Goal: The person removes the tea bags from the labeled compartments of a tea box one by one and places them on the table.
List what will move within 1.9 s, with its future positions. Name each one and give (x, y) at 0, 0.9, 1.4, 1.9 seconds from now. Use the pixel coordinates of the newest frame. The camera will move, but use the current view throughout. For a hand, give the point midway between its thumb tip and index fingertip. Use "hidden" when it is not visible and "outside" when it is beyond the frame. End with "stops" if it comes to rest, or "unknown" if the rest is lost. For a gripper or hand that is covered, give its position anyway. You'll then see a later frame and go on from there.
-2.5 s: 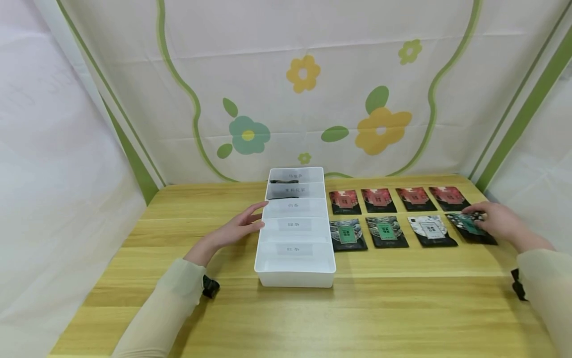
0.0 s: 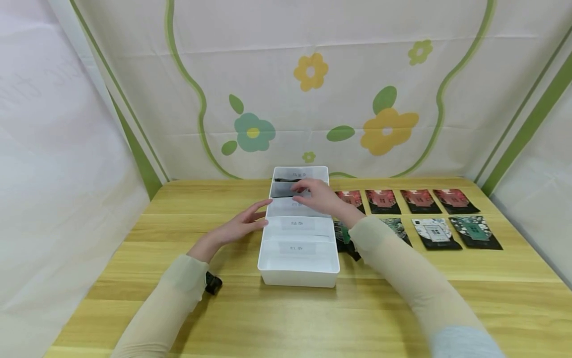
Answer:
dark tea bag with teal label: (285, 192) (287, 193) (289, 191) (297, 182)
right hand: (292, 195) (294, 197) (296, 192) (308, 174)

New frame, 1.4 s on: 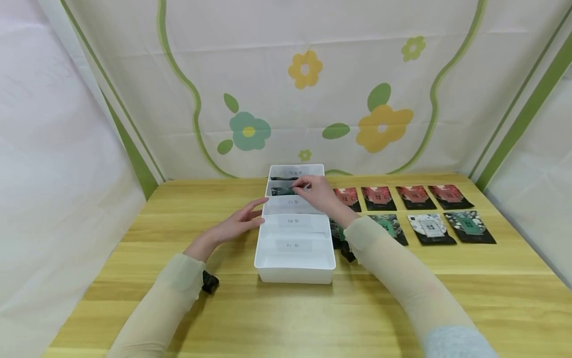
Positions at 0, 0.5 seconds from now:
right hand: (292, 190) (304, 172)

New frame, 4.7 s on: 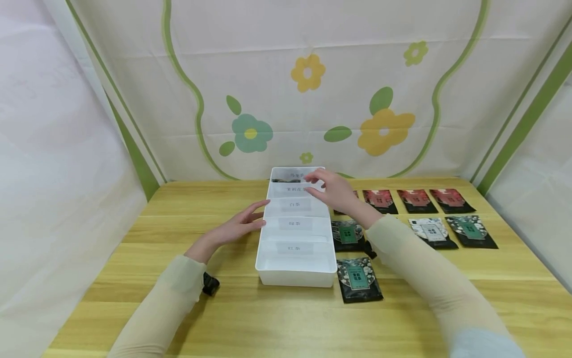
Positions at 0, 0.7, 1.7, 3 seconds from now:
dark tea bag with pale yellow label: (286, 180) (286, 180) (293, 179) (345, 187)
right hand: (305, 185) (292, 181) (301, 178) (360, 175)

